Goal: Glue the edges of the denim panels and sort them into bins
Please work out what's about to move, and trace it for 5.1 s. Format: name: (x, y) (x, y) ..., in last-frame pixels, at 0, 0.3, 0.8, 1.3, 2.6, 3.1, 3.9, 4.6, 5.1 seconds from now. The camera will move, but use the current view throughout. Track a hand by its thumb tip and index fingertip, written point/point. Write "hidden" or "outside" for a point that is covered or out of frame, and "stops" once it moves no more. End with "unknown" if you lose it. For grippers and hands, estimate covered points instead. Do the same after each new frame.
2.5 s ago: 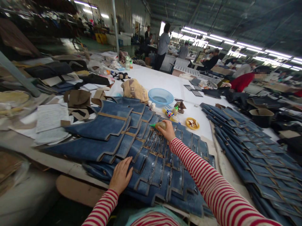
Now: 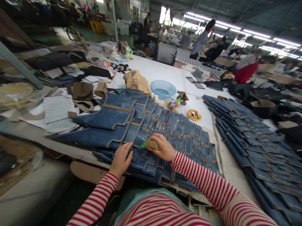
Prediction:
amber glue bottle with green nozzle: (151, 144) (152, 142) (156, 133) (156, 131) (154, 125) (156, 119) (159, 112) (162, 106) (163, 101)
left hand: (131, 152)/(134, 143) (113, 140)/(114, 132) (108, 128)/(106, 122) (108, 130)/(107, 125) (109, 132)/(107, 126) unknown
right hand: (151, 150)/(149, 140) (152, 147)/(150, 137) (154, 135)/(156, 128) (155, 134)/(157, 127) (154, 129)/(153, 121) (156, 123)/(155, 116) (159, 114)/(159, 108) (160, 108)/(162, 103) (161, 102)/(164, 98)

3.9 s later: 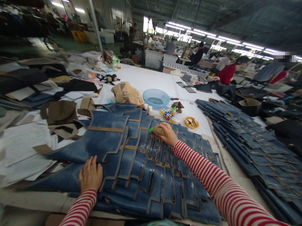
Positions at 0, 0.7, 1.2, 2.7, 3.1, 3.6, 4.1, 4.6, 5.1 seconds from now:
amber glue bottle with green nozzle: (158, 131) (160, 122) (160, 116) (159, 117) (158, 121) (157, 126) (156, 134) (154, 144) (152, 144)
right hand: (158, 134)/(157, 126) (158, 124)/(159, 118) (158, 117)/(160, 112) (158, 118)/(160, 113) (157, 121)/(159, 117) (156, 127)/(157, 120) (155, 137)/(155, 129) (152, 147)/(152, 139) (152, 147)/(152, 138)

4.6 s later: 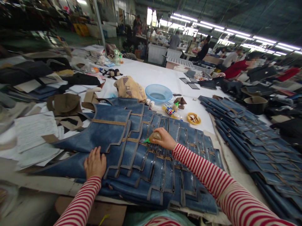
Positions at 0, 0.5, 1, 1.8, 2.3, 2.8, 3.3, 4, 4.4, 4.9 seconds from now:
amber glue bottle with green nozzle: (155, 137) (153, 136) (149, 143) (143, 161) (142, 157) (146, 148) (148, 137) (149, 131) stops
left hand: (103, 154)/(100, 147) (103, 154)/(100, 147) (103, 155)/(99, 147) (103, 155)/(100, 147) (103, 155)/(100, 147) (103, 155)/(100, 147) (103, 155)/(100, 147) (102, 149)/(105, 144) (135, 131)/(137, 130) (133, 130)/(135, 130)
right hand: (154, 140)/(153, 132) (153, 139)/(154, 131) (149, 146)/(149, 137) (144, 167)/(142, 155) (143, 164)/(140, 152) (146, 152)/(144, 141) (147, 143)/(147, 134) (149, 135)/(149, 127) stops

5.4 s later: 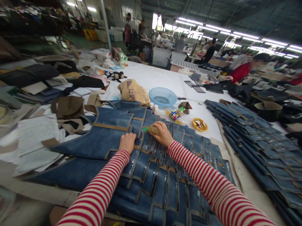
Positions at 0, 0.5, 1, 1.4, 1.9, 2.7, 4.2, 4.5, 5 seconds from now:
amber glue bottle with green nozzle: (153, 130) (154, 127) (155, 129) (155, 134) (153, 140) (153, 127) (150, 127) (152, 124) (151, 120)
left hand: (133, 138)/(135, 138) (141, 145)/(139, 145) (120, 148)/(120, 141) (100, 158)/(97, 151) (101, 160)/(98, 152) stops
right hand: (152, 134)/(152, 126) (153, 130)/(154, 123) (154, 131)/(156, 124) (154, 136)/(156, 130) (153, 142)/(153, 135) (152, 129)/(153, 123) (150, 130)/(150, 123) (151, 126)/(151, 119) (151, 122)/(152, 116)

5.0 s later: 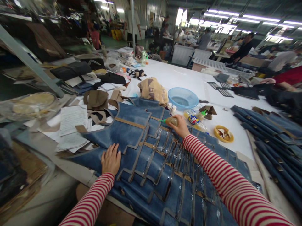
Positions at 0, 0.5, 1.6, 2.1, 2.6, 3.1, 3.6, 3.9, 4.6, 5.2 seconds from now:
amber glue bottle with green nozzle: (171, 121) (173, 116) (173, 109) (172, 111) (172, 113) (171, 115) (172, 117) (171, 118) (166, 131) (171, 127)
right hand: (170, 123)/(172, 117) (171, 118)/(173, 112) (172, 110)/(175, 105) (171, 111)/(173, 106) (170, 112)/(173, 108) (171, 113)/(173, 110) (172, 116)/(174, 111) (171, 118)/(173, 113) (165, 134)/(165, 126) (170, 129)/(173, 121)

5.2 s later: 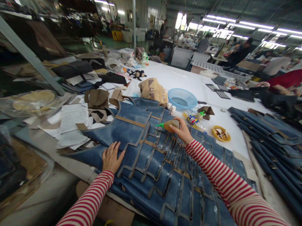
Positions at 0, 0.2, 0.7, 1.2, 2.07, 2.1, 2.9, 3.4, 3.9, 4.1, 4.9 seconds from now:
amber glue bottle with green nozzle: (171, 126) (175, 120) (160, 123) (159, 124) (156, 137) (156, 137) (151, 151) (148, 158) (143, 166) (142, 168) (150, 149)
right hand: (170, 127)/(172, 120) (177, 118)/(178, 115) (158, 124)/(160, 117) (158, 125)/(160, 119) (155, 137)/(157, 130) (155, 137)/(157, 130) (150, 151)/(151, 142) (146, 166)/(145, 153) (141, 174)/(140, 160) (141, 174)/(138, 160) (148, 155)/(148, 144)

